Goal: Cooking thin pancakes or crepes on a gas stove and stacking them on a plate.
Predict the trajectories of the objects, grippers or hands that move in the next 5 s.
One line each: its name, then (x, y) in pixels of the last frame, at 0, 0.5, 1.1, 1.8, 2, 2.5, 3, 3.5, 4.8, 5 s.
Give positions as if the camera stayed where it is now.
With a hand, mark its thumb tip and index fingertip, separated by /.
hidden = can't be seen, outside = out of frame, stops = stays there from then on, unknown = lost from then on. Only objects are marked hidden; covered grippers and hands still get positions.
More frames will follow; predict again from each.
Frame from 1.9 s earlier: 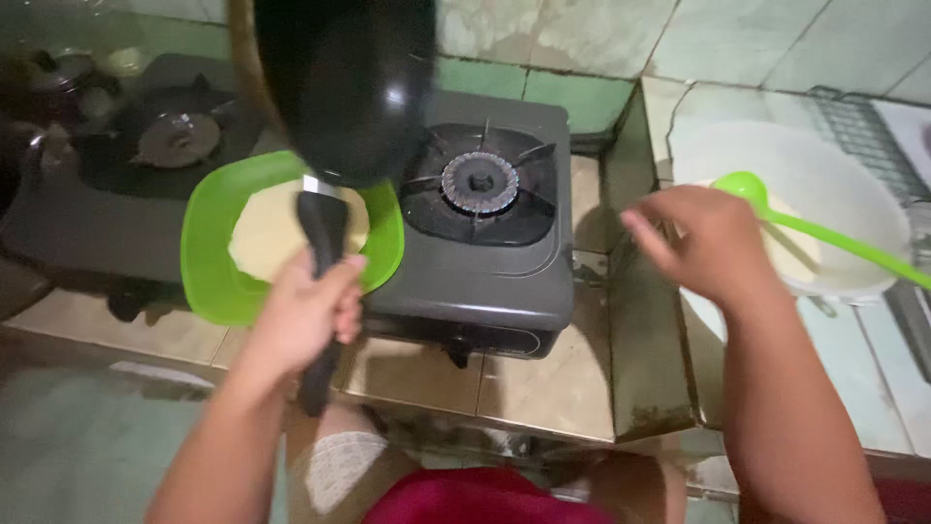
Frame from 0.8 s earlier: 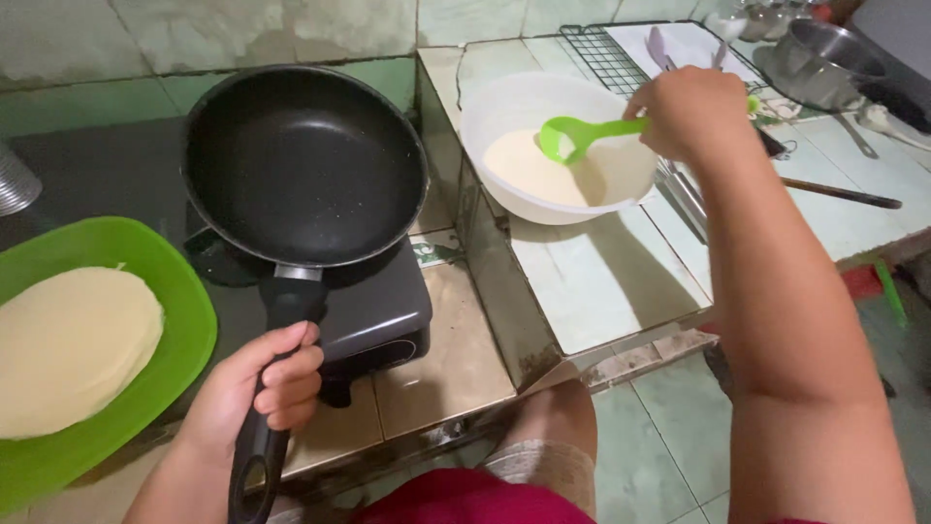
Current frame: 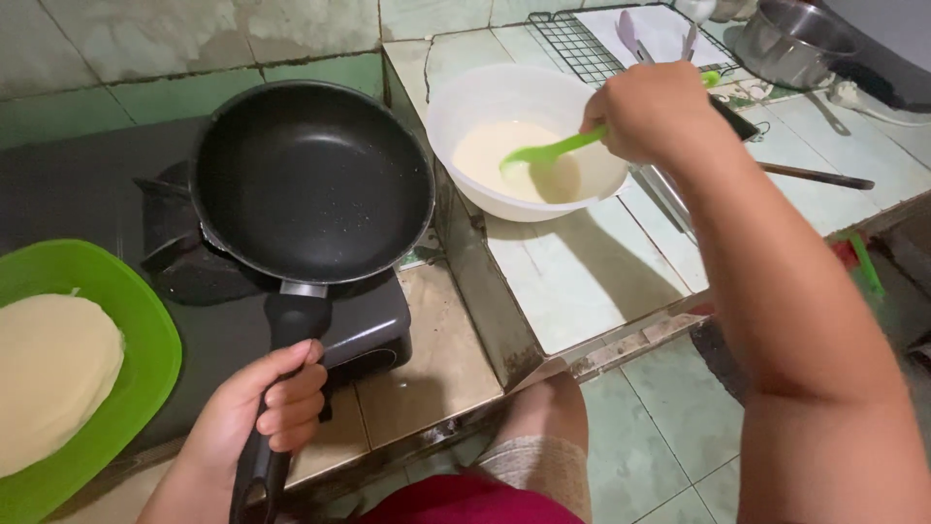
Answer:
black frying pan: (311, 196) (318, 201) (328, 203) (329, 202) (327, 203) (320, 199) (294, 178) (298, 153) (300, 192) (308, 194)
green plastic ladle: (564, 147) (559, 123) (541, 151) (531, 144) (562, 160) (546, 117) (581, 164) (568, 154) (550, 153) (550, 150)
left hand: (298, 348)/(305, 362) (302, 348)/(307, 363) (310, 348)/(311, 365) (311, 346)/(307, 364) (307, 346)/(310, 361) (301, 337)/(309, 351) (291, 303)/(295, 320) (302, 266)/(296, 284) (290, 323)/(287, 346) (293, 327)/(296, 345)
right hand: (621, 131)/(593, 130) (601, 112)/(593, 115) (573, 142)/(558, 134) (568, 135)/(545, 134) (600, 148)/(576, 146) (587, 103)/(571, 108) (621, 151)/(599, 145) (604, 144)/(585, 141) (595, 148)/(588, 130) (600, 144)/(590, 126)

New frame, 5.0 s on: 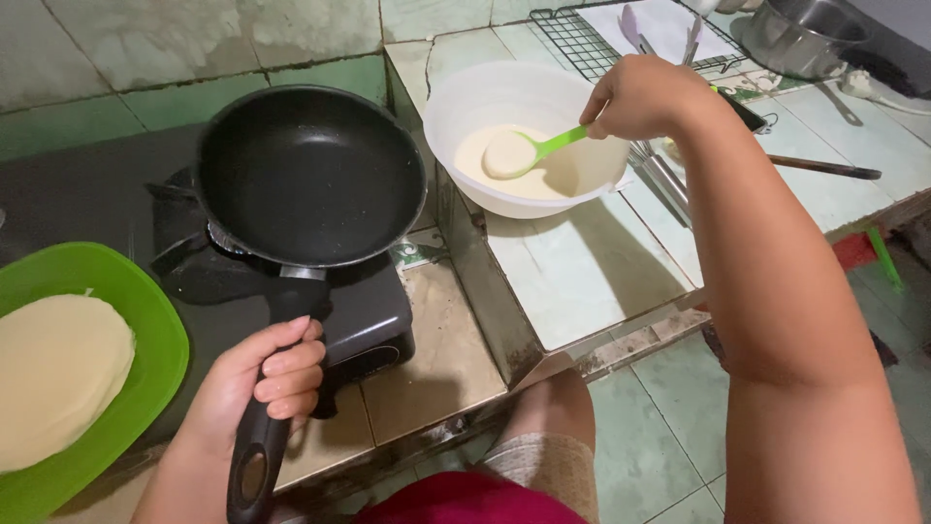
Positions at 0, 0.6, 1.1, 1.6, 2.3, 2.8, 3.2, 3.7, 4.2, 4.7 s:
black frying pan: (310, 191) (317, 195) (321, 201) (324, 203) (313, 213) (282, 207) (237, 179) (222, 168) (219, 147) (214, 151)
green plastic ladle: (550, 146) (550, 115) (543, 107) (537, 111) (380, 128) (324, 130) (292, 122) (316, 135) (301, 87) (293, 72)
left hand: (296, 321)/(299, 339) (301, 324)/(306, 339) (305, 325)/(308, 341) (308, 325)/(314, 341) (304, 327)/(302, 348) (276, 341)/(280, 357) (257, 328)/(225, 377) (228, 284)/(189, 323) (228, 256)/(215, 285) (256, 224)/(236, 265)
right hand: (600, 139)/(590, 122) (602, 94)/(603, 93) (592, 80)/(598, 83) (585, 88)/(595, 94) (427, 91)/(432, 89) (379, 115)/(376, 107) (351, 106)/(334, 96) (369, 118)/(359, 113) (362, 79)/(354, 77) (343, 68)/(343, 69)

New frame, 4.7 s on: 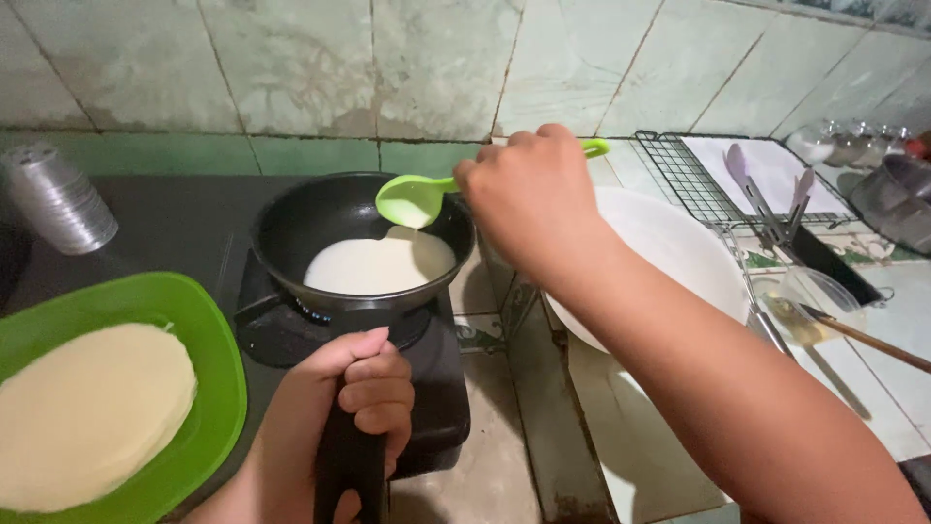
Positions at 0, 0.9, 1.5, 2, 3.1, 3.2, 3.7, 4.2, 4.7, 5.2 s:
black frying pan: (364, 252) (382, 208) (362, 181) (356, 228) (336, 258) (336, 262) (333, 261) (333, 273) (339, 249) (339, 205)
green plastic ladle: (444, 185) (440, 129) (439, 131) (451, 208) (443, 199) (439, 195) (423, 181) (418, 170) (410, 162) (406, 133)
left hand: (379, 327)/(352, 369) (395, 343)/(395, 353) (379, 359)/(372, 372) (343, 380)/(315, 409) (332, 337)/(310, 360) (339, 336)/(315, 361) (334, 352)/(307, 384) (349, 379)/(321, 411) (355, 374)/(352, 382) (364, 374)/(364, 371)
right hand: (491, 191)/(490, 191) (494, 136)/(490, 133) (492, 131)/(490, 116) (504, 206)/(497, 205) (500, 206)/(496, 199) (496, 200)/(491, 195) (482, 184)/(477, 181) (480, 178)/(474, 173) (475, 169)/(467, 168) (472, 144)/(459, 133)

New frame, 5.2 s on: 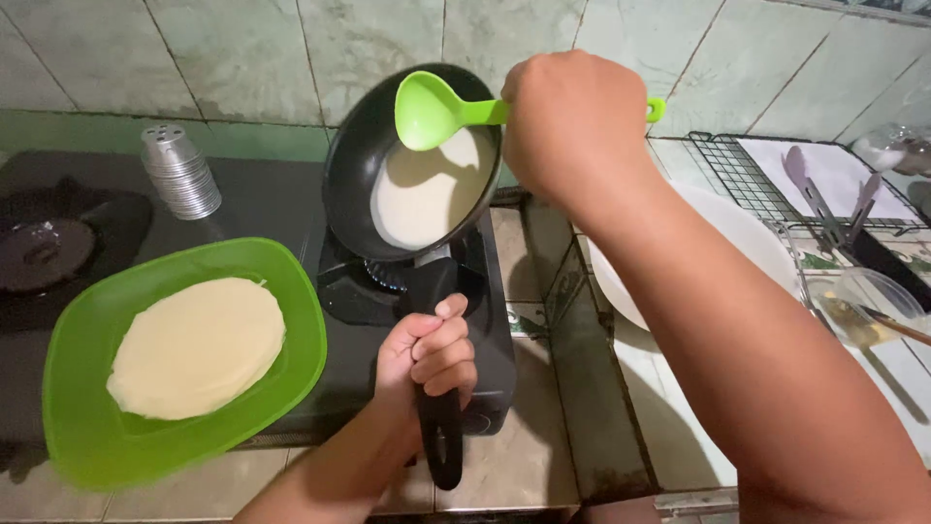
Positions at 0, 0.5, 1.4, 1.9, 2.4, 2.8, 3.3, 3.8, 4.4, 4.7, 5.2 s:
black frying pan: (415, 176) (385, 149) (395, 220) (403, 232) (405, 231) (399, 221) stops
green plastic ladle: (477, 112) (480, 117) (691, 215) (699, 238) (690, 250) (695, 264) (711, 245) (699, 231) (654, 209) (674, 240) (761, 231)
white plastic mixing bowl: (694, 263) (694, 263) (694, 263) (694, 263) (694, 263) (694, 263) (694, 263) (694, 263) (694, 263) (694, 263) (685, 245)
left hand: (432, 319)/(432, 317) (425, 323)/(421, 319) (414, 333)/(404, 336) (418, 328)/(399, 341) (416, 314)/(403, 328) (399, 315)/(436, 329) (597, 341)/(592, 322) (689, 245)/(692, 176) (664, 212)/(665, 185) (666, 240)/(670, 213) (618, 234)/(604, 189)
right hand: (535, 122)/(523, 113) (535, 124)/(529, 112) (739, 223)/(756, 214) (746, 255)/(753, 237) (735, 267)/(734, 246) (746, 291)/(730, 248) (788, 227)/(782, 203) (721, 227)/(716, 194) (834, 208)/(833, 214) (707, 258)/(738, 185) (802, 191)/(827, 173)

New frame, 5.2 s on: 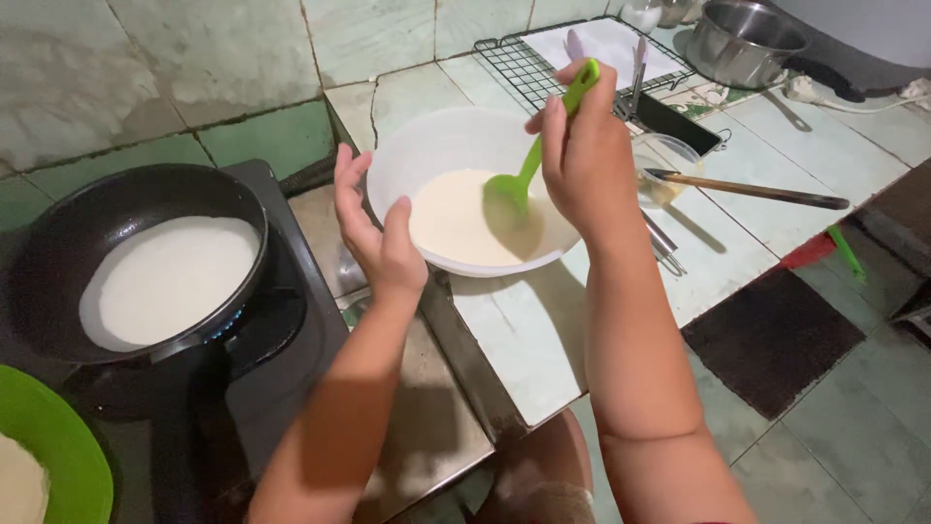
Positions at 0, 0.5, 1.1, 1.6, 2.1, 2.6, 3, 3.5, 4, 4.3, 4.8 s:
green plastic ladle: (534, 156) (493, 151) (525, 163) (485, 170) (515, 170) (480, 163) (459, 177) (500, 157) (461, 166) (461, 184) (490, 161)
left hand: (404, 203)/(367, 157) (422, 238)/(386, 182) (419, 240)/(387, 196) (416, 241)/(394, 200) (419, 241)/(390, 201) (420, 243)/(389, 199) (408, 231)/(379, 186) (444, 239)/(367, 204) (435, 254)/(374, 192) (404, 234)/(366, 160) (444, 255)/(368, 203)
right hand: (554, 100)/(569, 74) (526, 106)/(539, 95) (564, 103)/(570, 97) (509, 150)/(536, 133) (501, 124)/(532, 103) (469, 143)/(499, 121) (470, 160)/(491, 141) (494, 134)/(521, 115) (475, 149)/(492, 131) (480, 157)/(500, 138) (485, 136)/(508, 118)

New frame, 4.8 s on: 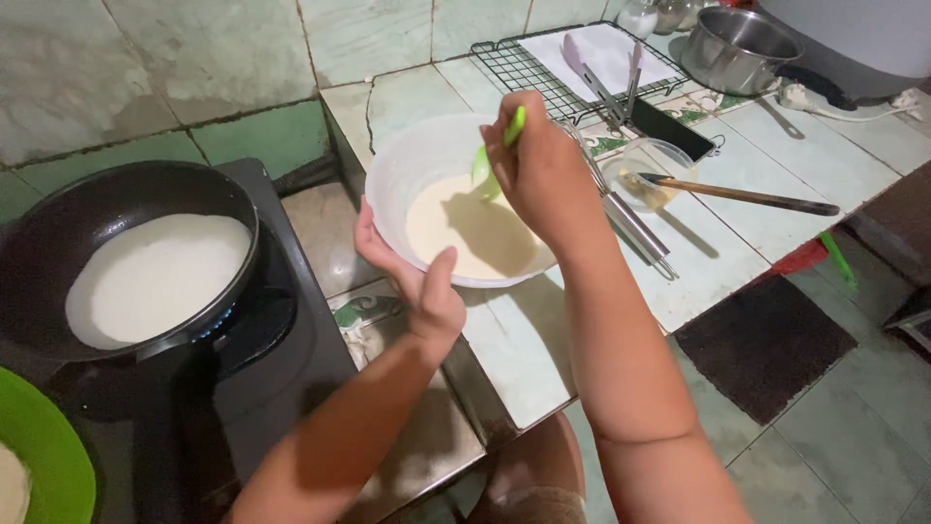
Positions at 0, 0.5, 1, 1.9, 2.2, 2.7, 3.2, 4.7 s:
green plastic ladle: (492, 159) (455, 172) (499, 151) (504, 167) (488, 174) (453, 179) (449, 193) (457, 179)
left hand: (443, 255)/(366, 201) (412, 241)/(370, 168) (381, 228)/(359, 182) (419, 250)/(377, 203) (444, 259)/(386, 214) (436, 264)/(385, 215) (404, 235)/(370, 179) (402, 226)/(382, 158)
right hand: (486, 133)/(511, 115) (474, 157)/(489, 140) (500, 122)/(530, 107) (483, 141)/(512, 146) (457, 163)/(492, 160) (435, 186)/(459, 177) (449, 203)/(462, 190) (460, 173)/(478, 170)

